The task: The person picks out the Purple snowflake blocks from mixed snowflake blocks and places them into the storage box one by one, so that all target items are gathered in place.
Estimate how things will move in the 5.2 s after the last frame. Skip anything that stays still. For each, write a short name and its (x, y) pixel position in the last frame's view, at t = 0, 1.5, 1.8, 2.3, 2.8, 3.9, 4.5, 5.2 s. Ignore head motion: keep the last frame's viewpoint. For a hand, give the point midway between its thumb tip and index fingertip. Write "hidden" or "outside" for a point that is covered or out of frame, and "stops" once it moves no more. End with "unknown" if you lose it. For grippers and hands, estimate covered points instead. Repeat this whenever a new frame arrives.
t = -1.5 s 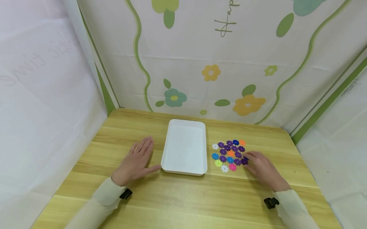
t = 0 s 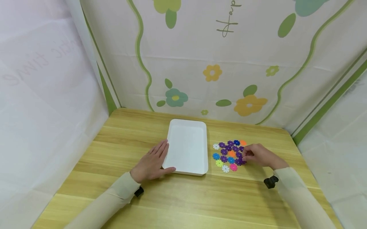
purple snowflake block: (243, 160) (175, 160) stops
purple snowflake block: (238, 162) (238, 162) (238, 162) (238, 162) (238, 162) (238, 162) (238, 161) (225, 154)
right hand: (245, 160) (176, 157) (174, 158) (187, 152) (225, 152) (238, 164) (239, 162) (228, 152)

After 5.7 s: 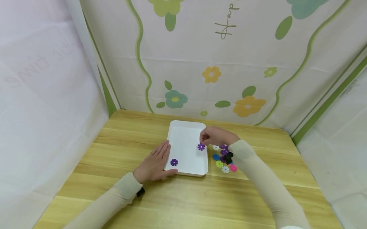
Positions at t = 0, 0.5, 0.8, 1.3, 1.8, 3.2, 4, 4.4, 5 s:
purple snowflake block: (201, 147) (181, 149) (176, 151) stops
purple snowflake block: (223, 160) (223, 160) (223, 160) (223, 160) (223, 160) (223, 160) (224, 159) (224, 153) (208, 140)
right hand: (202, 145) (181, 147) (176, 149) (176, 150) (183, 146) (223, 161) (224, 161) (225, 153) (209, 139)

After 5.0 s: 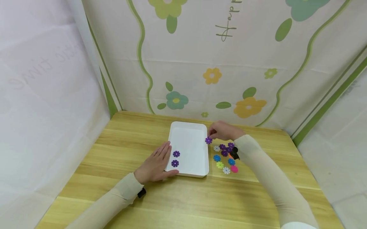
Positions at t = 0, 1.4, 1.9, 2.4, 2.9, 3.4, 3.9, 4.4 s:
purple snowflake block: (209, 141) (178, 145) stops
purple snowflake block: (222, 147) (222, 147) (222, 147) (222, 147) (222, 146) (222, 146) (220, 139) (205, 128)
right hand: (209, 139) (178, 143) (188, 138) (213, 142) (221, 149) (221, 146) (222, 139) (206, 129)

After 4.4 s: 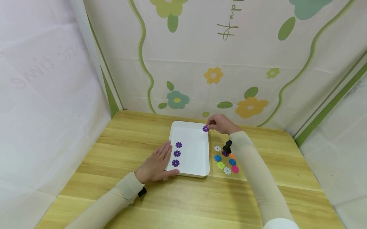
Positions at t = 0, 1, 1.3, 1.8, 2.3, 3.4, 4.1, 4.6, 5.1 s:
purple snowflake block: (206, 128) (182, 138) stops
purple snowflake block: (225, 153) (225, 153) (225, 153) (225, 153) (225, 153) (225, 153) (221, 143) (208, 132) (190, 130)
right hand: (207, 129) (182, 136) (182, 137) (193, 133) (219, 142) (225, 156) (223, 142) (210, 132) (192, 129)

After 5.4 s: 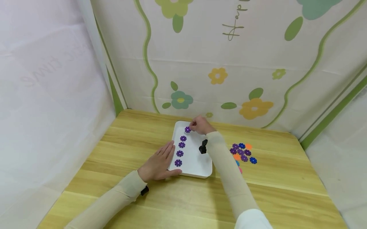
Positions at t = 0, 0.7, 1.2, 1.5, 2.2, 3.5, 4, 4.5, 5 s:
purple snowflake block: (248, 153) (248, 153) (248, 153) (248, 153) (248, 153) (248, 152) (242, 148) (220, 152) (203, 158)
right hand: (190, 129) (187, 131) (196, 131) (212, 138) (249, 155) (250, 152) (245, 148) (222, 151) (203, 157)

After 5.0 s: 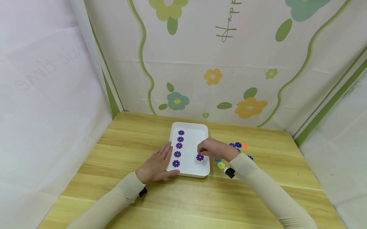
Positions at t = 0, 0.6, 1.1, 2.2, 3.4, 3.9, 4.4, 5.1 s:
purple snowflake block: (200, 157) (198, 165) stops
purple snowflake block: (232, 144) (232, 144) (232, 144) (232, 144) (230, 143) (218, 140) (201, 143) (197, 155)
right hand: (200, 156) (196, 163) (198, 159) (234, 146) (232, 144) (220, 140) (201, 143) (196, 154)

